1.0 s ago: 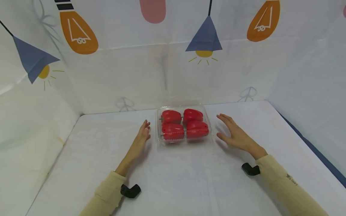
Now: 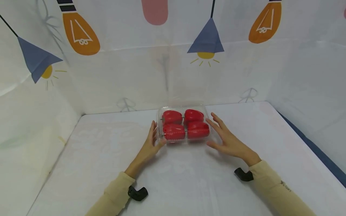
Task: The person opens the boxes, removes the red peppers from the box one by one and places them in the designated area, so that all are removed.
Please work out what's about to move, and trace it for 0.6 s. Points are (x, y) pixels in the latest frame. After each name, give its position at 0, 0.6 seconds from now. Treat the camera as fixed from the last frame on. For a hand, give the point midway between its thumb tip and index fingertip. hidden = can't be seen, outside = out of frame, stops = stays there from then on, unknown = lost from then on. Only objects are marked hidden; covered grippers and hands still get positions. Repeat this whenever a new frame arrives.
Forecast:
right hand: (208, 133) (200, 134)

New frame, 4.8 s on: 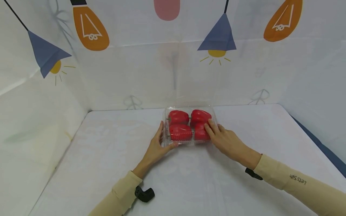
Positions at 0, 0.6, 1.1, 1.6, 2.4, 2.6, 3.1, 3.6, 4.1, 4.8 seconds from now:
clear plastic clamshell box: (191, 125) (192, 125) (192, 124) (192, 122) (193, 117) (192, 114) (191, 110) stops
right hand: (213, 134) (214, 134) (214, 133) (221, 118) (220, 100) (218, 101) (216, 101) (216, 102) (217, 107) (213, 118)

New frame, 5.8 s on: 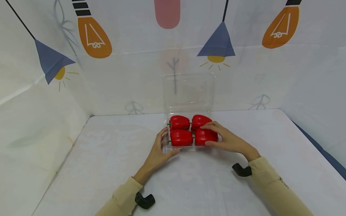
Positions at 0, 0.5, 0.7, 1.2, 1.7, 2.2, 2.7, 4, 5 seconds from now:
red bell pepper: (207, 137) (206, 137) (206, 137) (207, 135) (207, 135) (208, 133) (209, 131) (213, 121) (223, 115)
right hand: (205, 138) (206, 139) (206, 139) (208, 135) (207, 135) (210, 132) (212, 129) (222, 120) (233, 114)

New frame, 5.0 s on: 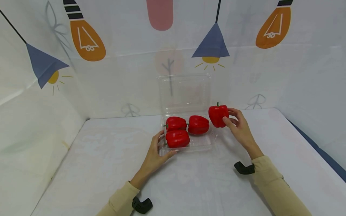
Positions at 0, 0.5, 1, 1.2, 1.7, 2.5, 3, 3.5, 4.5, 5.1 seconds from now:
right hand: (228, 114) (230, 116) (231, 117) (231, 117) (232, 116) (234, 117) (237, 116) (240, 114) (226, 110) (209, 115)

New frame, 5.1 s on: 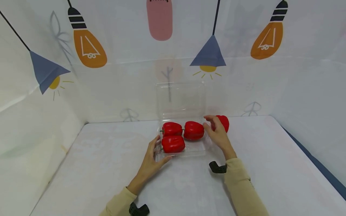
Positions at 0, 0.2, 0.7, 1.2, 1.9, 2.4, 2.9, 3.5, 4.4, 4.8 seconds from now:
right hand: (205, 121) (201, 124) (194, 129) stops

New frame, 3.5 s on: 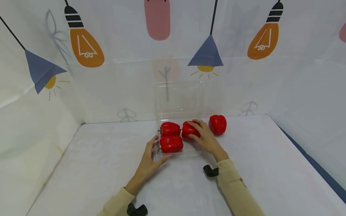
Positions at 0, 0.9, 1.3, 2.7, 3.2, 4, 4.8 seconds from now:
red bell pepper: (191, 130) (192, 128) (193, 127) (202, 120) (206, 118) (216, 114) (226, 115)
right hand: (189, 131) (190, 129) (193, 126) (205, 117) (211, 117) (225, 114) (236, 113)

